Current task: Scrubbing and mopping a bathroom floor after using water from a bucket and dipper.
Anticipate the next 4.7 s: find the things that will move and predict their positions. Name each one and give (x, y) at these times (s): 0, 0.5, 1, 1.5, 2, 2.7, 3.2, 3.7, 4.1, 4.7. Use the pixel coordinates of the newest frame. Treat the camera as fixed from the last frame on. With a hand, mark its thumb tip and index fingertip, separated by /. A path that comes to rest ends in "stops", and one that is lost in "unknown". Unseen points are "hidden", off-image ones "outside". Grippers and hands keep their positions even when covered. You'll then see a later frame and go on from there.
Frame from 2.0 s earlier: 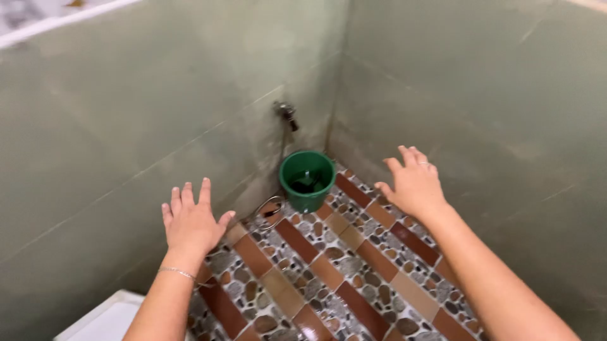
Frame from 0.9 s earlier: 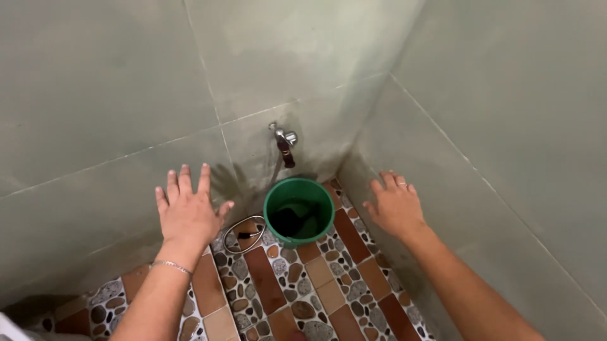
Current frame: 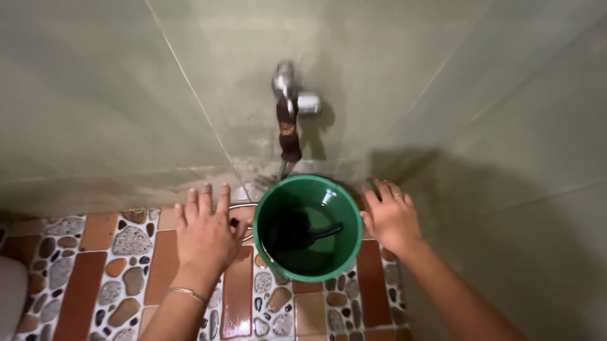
black plastic water dipper: (294, 231) (294, 231) (302, 231) (300, 217) (311, 222) outside outside outside outside outside
left hand: (247, 220)/(223, 183) (264, 218)/(245, 197) (257, 219)/(235, 197) (234, 222)/(209, 199) (108, 252)/(50, 222) outside unknown
right hand: (364, 213)/(366, 188) (327, 229)/(326, 205) (339, 252)/(335, 242) (324, 224)/(340, 226) (350, 237)/(366, 255) (157, 297)/(199, 301) outside outside outside outside

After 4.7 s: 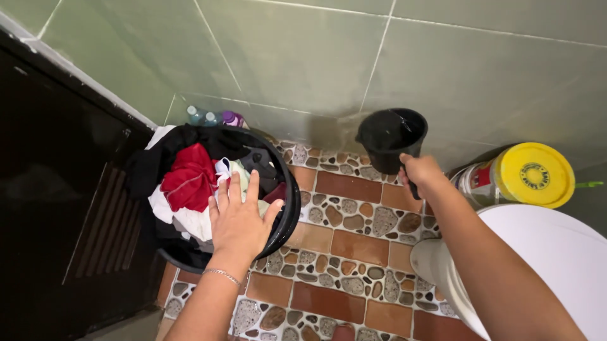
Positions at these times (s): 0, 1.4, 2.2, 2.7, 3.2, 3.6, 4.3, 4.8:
black plastic water dipper: (393, 141) (431, 195) (408, 167) (534, 140) outside outside outside outside
left hand: (280, 203)/(252, 171) (280, 216)/(254, 186) (277, 213)/(249, 179) (300, 229)/(279, 187) (375, 282)/(371, 225) outside outside outside
right hand: (401, 155)/(402, 171) (430, 226)/(438, 232) (404, 202)/(415, 198) (502, 214)/(520, 199) outside outside outside outside

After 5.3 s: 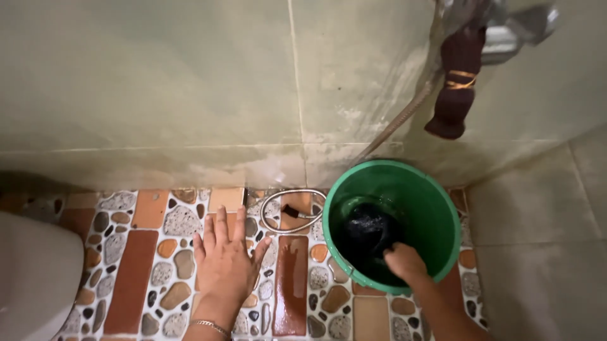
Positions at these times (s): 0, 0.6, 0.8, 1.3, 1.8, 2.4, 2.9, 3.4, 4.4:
black plastic water dipper: (370, 230) (398, 236) (346, 238) outside outside outside outside outside outside
left hand: (268, 239)/(239, 204) outside outside unknown
right hand: (387, 251)/(391, 251) (448, 288)/(455, 300) (401, 288)/(407, 295) outside outside outside (16, 169)/(41, 185) outside outside

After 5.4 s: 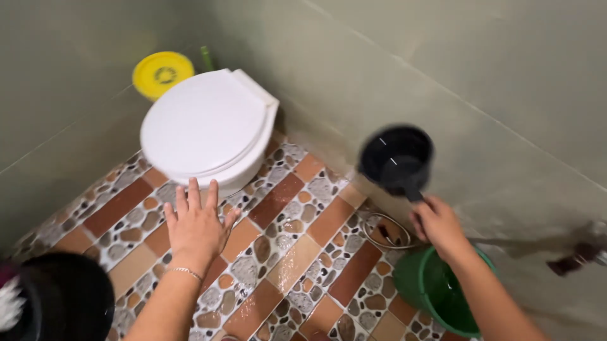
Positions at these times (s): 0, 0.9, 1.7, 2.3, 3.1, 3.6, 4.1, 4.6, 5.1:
black plastic water dipper: (397, 162) (428, 273) hidden hidden hidden hidden hidden hidden hidden
red-handled mop with grey head: hidden hidden outside outside outside outside outside (119, 314) (178, 255)
left hand: (238, 210)/(212, 180) (203, 232)/(166, 202) unknown
right hand: (415, 205)/(412, 208) (459, 263)/(455, 270) (168, 211)/(166, 207) unknown

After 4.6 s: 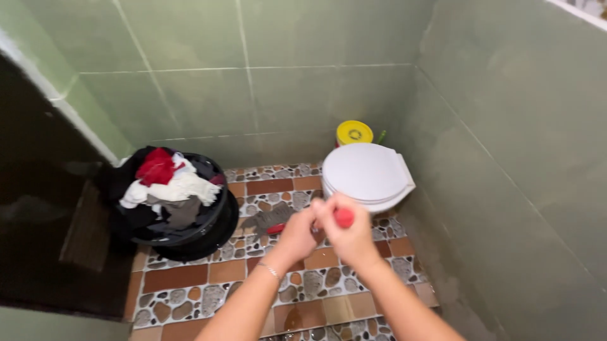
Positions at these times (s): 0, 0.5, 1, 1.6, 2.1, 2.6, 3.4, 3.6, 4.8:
red-handled mop with grey head: (308, 225) (336, 225) (319, 196) (292, 184) (271, 169) (263, 222) (271, 216) (282, 193) (312, 198)
left hand: (327, 228)/(322, 222) (359, 229)/(355, 229) (333, 191)/(338, 191) (309, 186)/(300, 187) (284, 172)/(282, 170) (283, 223)/(280, 226) (274, 207)/(282, 217) (295, 184)/(286, 195) unknown
right hand: (321, 203)/(325, 220) (356, 207)/(362, 219) (326, 141)/(336, 157) (293, 144)/(302, 159) (265, 130)/(274, 143) (253, 189)/(267, 209) (255, 173)/(272, 193) (265, 152)/(276, 166) (333, 169)/(338, 189)

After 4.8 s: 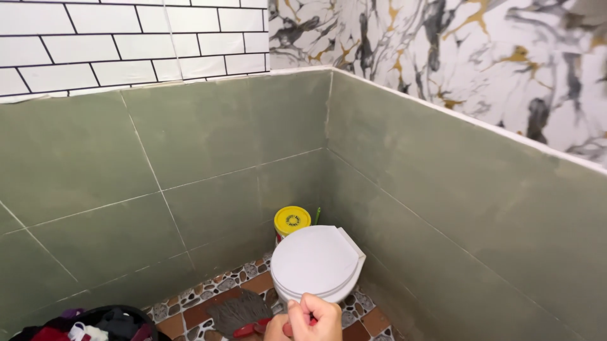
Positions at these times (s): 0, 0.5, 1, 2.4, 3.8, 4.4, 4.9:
red-handled mop with grey head: (277, 327) outside (300, 329) (316, 329) (231, 281) (282, 293) outside
right hand: (293, 301)/(306, 325) (338, 325)/outside (322, 310)/(334, 331) (327, 293)/(345, 319) (239, 250)/(251, 264) (312, 267)/(316, 283) (290, 325)/outside

